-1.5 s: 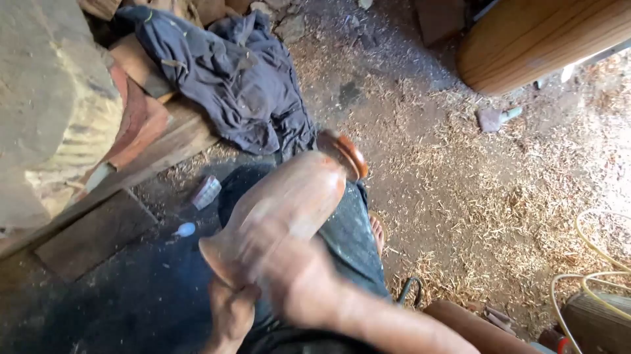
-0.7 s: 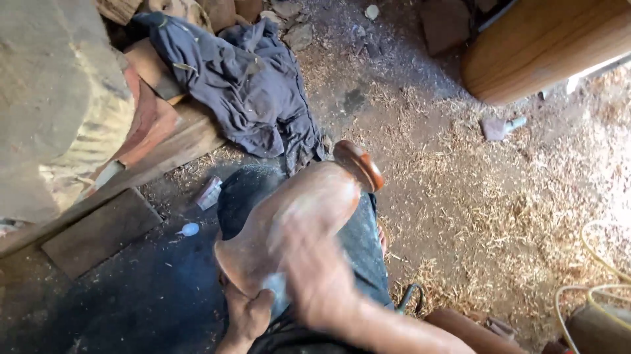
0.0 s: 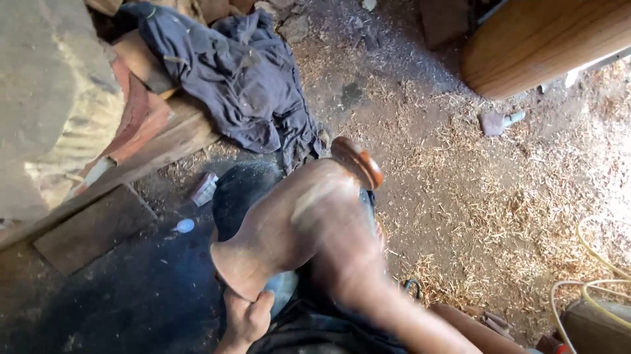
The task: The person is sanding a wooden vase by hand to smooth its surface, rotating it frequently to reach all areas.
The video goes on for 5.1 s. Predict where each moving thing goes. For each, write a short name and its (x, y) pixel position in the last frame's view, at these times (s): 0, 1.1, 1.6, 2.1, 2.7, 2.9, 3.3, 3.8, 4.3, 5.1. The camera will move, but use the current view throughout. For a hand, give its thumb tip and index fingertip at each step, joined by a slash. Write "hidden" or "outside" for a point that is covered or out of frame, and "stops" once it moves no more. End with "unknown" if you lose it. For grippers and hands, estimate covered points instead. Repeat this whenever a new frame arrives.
piece of sandpaper: (314, 202) (264, 254) (304, 200) (314, 185) (272, 228) (275, 226) (301, 222) (271, 242) (335, 190) (254, 276)
left hand: (263, 294)/(257, 296) (273, 293)/(240, 256) (270, 289)/(259, 249) (266, 276)/(257, 268) (269, 277)/(262, 257) (268, 280)/(257, 254) (265, 279)/(264, 277) (266, 278)/(259, 253) (273, 279)/(273, 283) (268, 281)/(257, 244)
right hand: (316, 252)/(302, 227) (288, 276)/(279, 261) (304, 227)/(294, 206) (293, 236)/(278, 219) (289, 265)/(271, 244) (287, 248)/(276, 240) (300, 258)/(292, 243) (299, 329)/(270, 265) (354, 206)/(342, 189) (300, 260)/(294, 246)

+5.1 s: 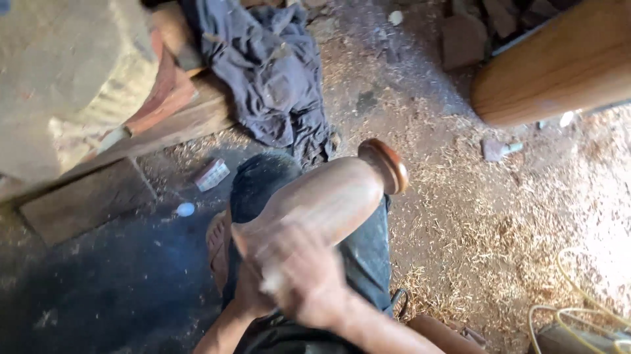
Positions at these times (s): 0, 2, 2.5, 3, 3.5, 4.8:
wooden vase: (319, 206) (312, 214) (313, 205) (319, 223) (331, 219) (319, 247)
piece of sandpaper: (268, 267) (333, 204) (359, 163) (315, 235) (306, 224) (314, 241)
left hand: (284, 274)/(273, 236) (293, 294)/(292, 287) (295, 291)/(280, 246) (317, 272)/(306, 217) (292, 348)/(300, 298) (314, 272)/(329, 253)
right hand: (315, 257)/(310, 242) (330, 228)/(315, 210) (348, 205)/(341, 191) (314, 247)/(306, 223) (310, 269)/(295, 242) (303, 171)/(292, 168)

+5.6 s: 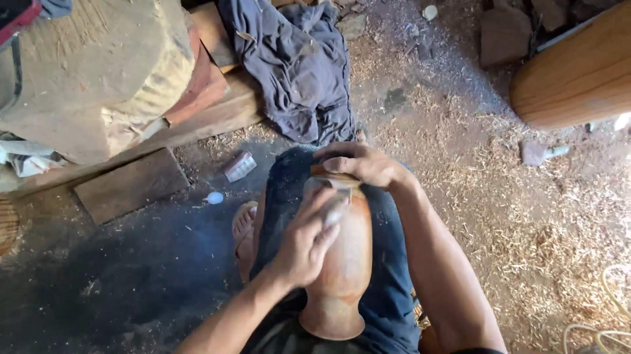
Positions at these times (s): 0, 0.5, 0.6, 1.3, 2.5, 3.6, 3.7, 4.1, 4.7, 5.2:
wooden vase: (340, 246) (347, 245) (342, 246) (340, 247) (343, 242) (339, 254) (340, 251) (340, 252) (358, 240) (341, 241)
piece of sandpaper: (327, 197) (334, 250) (329, 240) (341, 263) (334, 200) (331, 215) (331, 262) (338, 240) (356, 225) (333, 213)
left hand: (333, 235)/(342, 209) (334, 272)/(342, 253) (336, 259)/(342, 233) (348, 278)/(358, 254) (334, 217)/(344, 193) (343, 252)/(353, 227) (341, 281)/(353, 255) (349, 267)/(361, 248) (362, 254)/(372, 230) (338, 252)/(351, 229)
right hand: (323, 172)/(312, 162) (327, 170)/(336, 164) (327, 168)/(330, 170) (327, 172)/(313, 171) (329, 161)/(336, 164) (323, 168)/(320, 177) (323, 169)/(327, 182) (320, 169)/(339, 186) (327, 172)/(340, 166) (309, 172)/(330, 173)

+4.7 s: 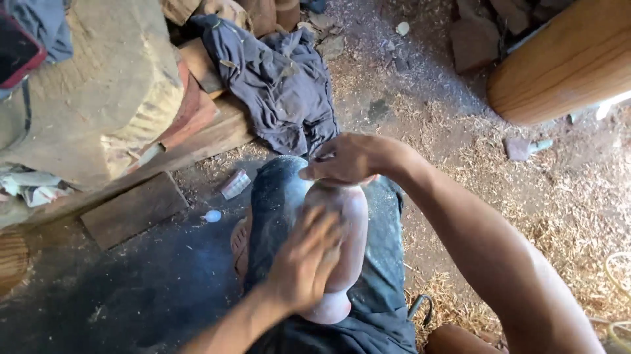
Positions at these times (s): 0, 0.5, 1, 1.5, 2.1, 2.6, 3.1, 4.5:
wooden vase: (333, 236) (321, 240) (349, 222) (350, 191) (354, 182) (355, 183) (358, 180) (356, 176)
piece of sandpaper: (327, 221) (307, 213) (246, 209) (309, 151) (354, 116) (404, 132) (373, 142) (371, 147)
left hand: (334, 247)/(343, 224) (314, 249)/(326, 227) (227, 214)/(244, 218) (286, 143)/(298, 156) (354, 108)/(354, 120) (415, 128)/(437, 126) (387, 148)/(366, 155) (384, 144)/(378, 140)
right hand: (296, 174)/(313, 170) (284, 178)/(306, 178) (380, 189)/(373, 115) (374, 164)/(384, 142) (365, 142)/(372, 152) (381, 134)/(386, 154) (393, 165)/(420, 125) (388, 159)/(403, 111)

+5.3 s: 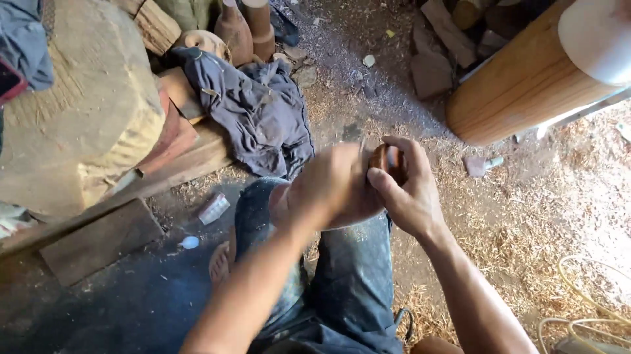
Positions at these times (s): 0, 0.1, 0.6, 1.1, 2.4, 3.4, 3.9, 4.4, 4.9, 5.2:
piece of sandpaper: (359, 165) (368, 141) (359, 185) (362, 197) (358, 141) (363, 192) (355, 141) (360, 156) (365, 186) (366, 155)
left hand: (372, 164)/(364, 162) (373, 157)/(365, 155) (367, 175)/(357, 182) (373, 189)/(364, 194) (356, 156)/(352, 160) (372, 183)/(362, 168) (363, 155)/(351, 166) (362, 170)/(358, 164) (371, 176)/(366, 159) (374, 159)/(365, 163)
right hand: (371, 172)/(387, 137) (371, 176)/(386, 137) (373, 172)/(385, 137) (383, 168)/(396, 148) (369, 182)/(378, 139) (373, 149)/(384, 130) (378, 149)/(387, 131) (376, 165)/(385, 133) (372, 147)/(385, 130) (372, 161)/(385, 134)

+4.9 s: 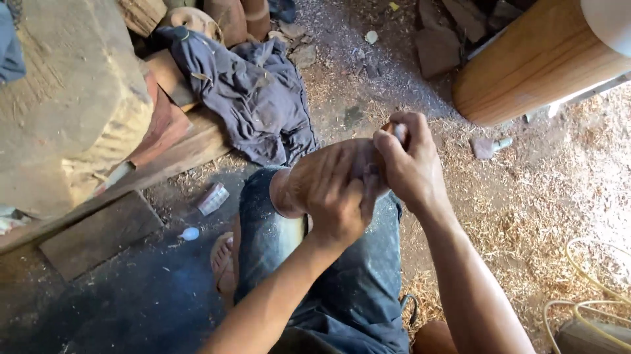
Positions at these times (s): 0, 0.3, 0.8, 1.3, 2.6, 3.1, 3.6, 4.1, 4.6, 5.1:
wooden vase: (340, 175) (341, 180) (341, 180) (342, 186) (345, 186) (342, 181) (345, 178) (346, 184) (342, 188) (347, 195)
piece of sandpaper: (369, 179) (370, 145) (362, 180) (376, 181) (372, 141) (377, 190) (372, 145) (372, 141) (369, 191) hidden
left hand: (376, 168)/(370, 149) (379, 148)/(368, 152) (370, 167)/(366, 157) (380, 178)/(373, 168) (381, 151)/(367, 157) (382, 183)/(377, 186) (376, 148)/(371, 155) (373, 150)/(366, 153) (371, 176)/(365, 186) (323, 179)/(320, 185)
right hand: (378, 136)/(392, 117) (377, 151)/(391, 122) (372, 152)/(385, 120) (390, 160)/(399, 136) (401, 153)/(407, 129) (386, 137)/(398, 120) (392, 142)/(402, 120) (385, 161)/(396, 127) (386, 164)/(395, 131) (380, 186)/(390, 158)

